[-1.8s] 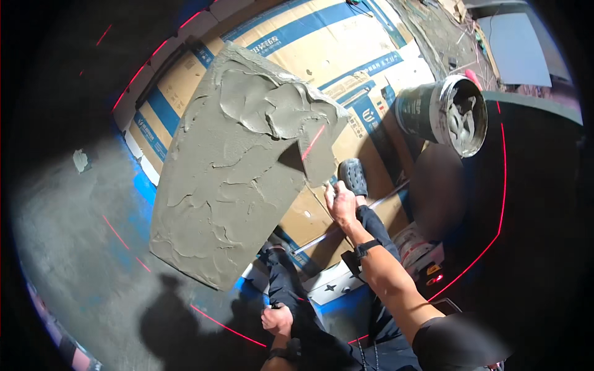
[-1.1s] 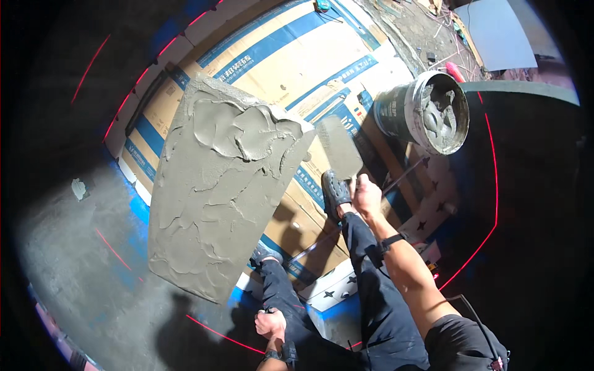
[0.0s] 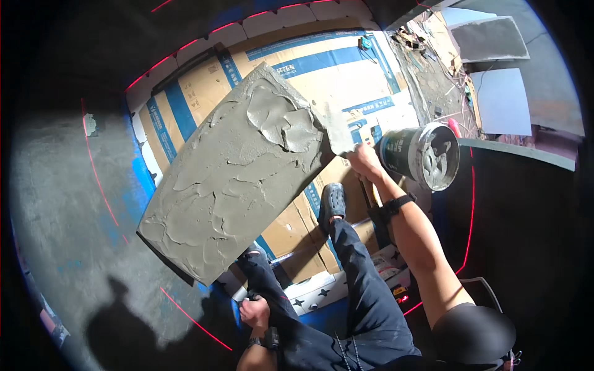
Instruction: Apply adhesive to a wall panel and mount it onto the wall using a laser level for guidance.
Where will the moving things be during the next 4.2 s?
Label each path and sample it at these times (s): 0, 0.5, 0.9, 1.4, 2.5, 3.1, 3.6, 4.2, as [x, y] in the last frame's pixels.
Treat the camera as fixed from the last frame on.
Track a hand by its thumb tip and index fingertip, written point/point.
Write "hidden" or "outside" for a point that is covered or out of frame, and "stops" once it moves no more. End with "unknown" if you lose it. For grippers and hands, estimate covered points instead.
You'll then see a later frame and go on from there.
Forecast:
steel trowel with wooden handle: [340, 137] [320, 200] [309, 181] [392, 165] [429, 180] [306, 225] [241, 269] [201, 260]
left hand: [255, 299]/[251, 303] [249, 308]/[242, 310] [239, 307]/[231, 310] [239, 300]/[234, 303] [248, 297]/[243, 301] [261, 303]/[255, 306] [265, 306]/[261, 310] [259, 308]/[258, 311]
right hand: [351, 152]/[356, 161] [317, 214]/[322, 220] [305, 195]/[309, 200] [385, 183]/[382, 188] [425, 192]/[421, 197] [328, 250]/[337, 246] [263, 285]/[270, 277] [217, 273]/[225, 265]

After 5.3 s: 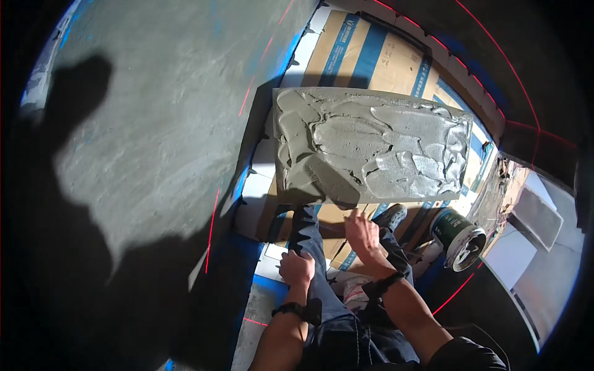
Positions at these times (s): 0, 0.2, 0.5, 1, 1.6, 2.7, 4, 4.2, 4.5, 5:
steel trowel with wooden handle: [338, 188] [334, 192] [331, 149] [317, 173] [355, 171] [390, 188] [373, 170] [387, 167] [333, 174] [351, 174]
right hand: [348, 219]/[355, 218] [334, 219]/[342, 222] [333, 177]/[347, 179] [321, 199]/[330, 202] [348, 196]/[354, 203] [384, 213]/[390, 217] [381, 195]/[387, 191] [379, 186]/[382, 193] [339, 202]/[346, 201] [350, 203]/[357, 208]

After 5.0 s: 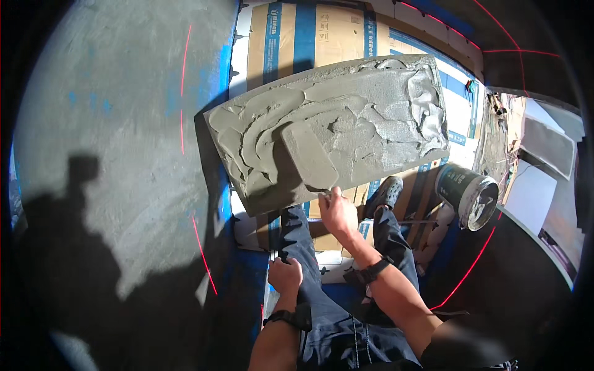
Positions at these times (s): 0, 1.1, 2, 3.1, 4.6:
steel trowel with wooden handle: [315, 165] [360, 111] [401, 110] [444, 95] [394, 64]
right hand: [321, 196]/[332, 199] [365, 137]/[376, 140] [406, 132]/[411, 136] [448, 108]/[448, 116] [402, 83]/[407, 95]

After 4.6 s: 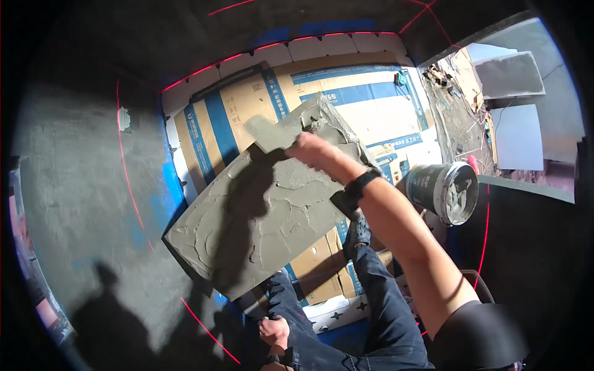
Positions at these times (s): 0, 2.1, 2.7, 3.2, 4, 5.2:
steel trowel with wooden handle: [274, 137] [365, 195] [352, 211] [312, 233] [325, 225] [398, 226]
right hand: [288, 152]/[301, 157] [375, 218]/[381, 215] [371, 232]/[377, 230] [333, 254]/[340, 249] [335, 251]/[341, 250] [395, 242]/[390, 248]

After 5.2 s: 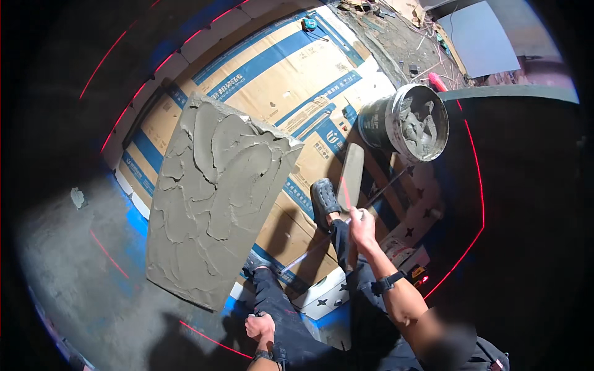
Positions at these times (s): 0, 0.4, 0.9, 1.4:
steel trowel with wooden handle: [350, 188] [285, 228] [286, 234] [274, 202]
right hand: [351, 207]/[350, 215] [301, 241]/[302, 250] [298, 259]/[306, 258] [298, 223]/[305, 218]

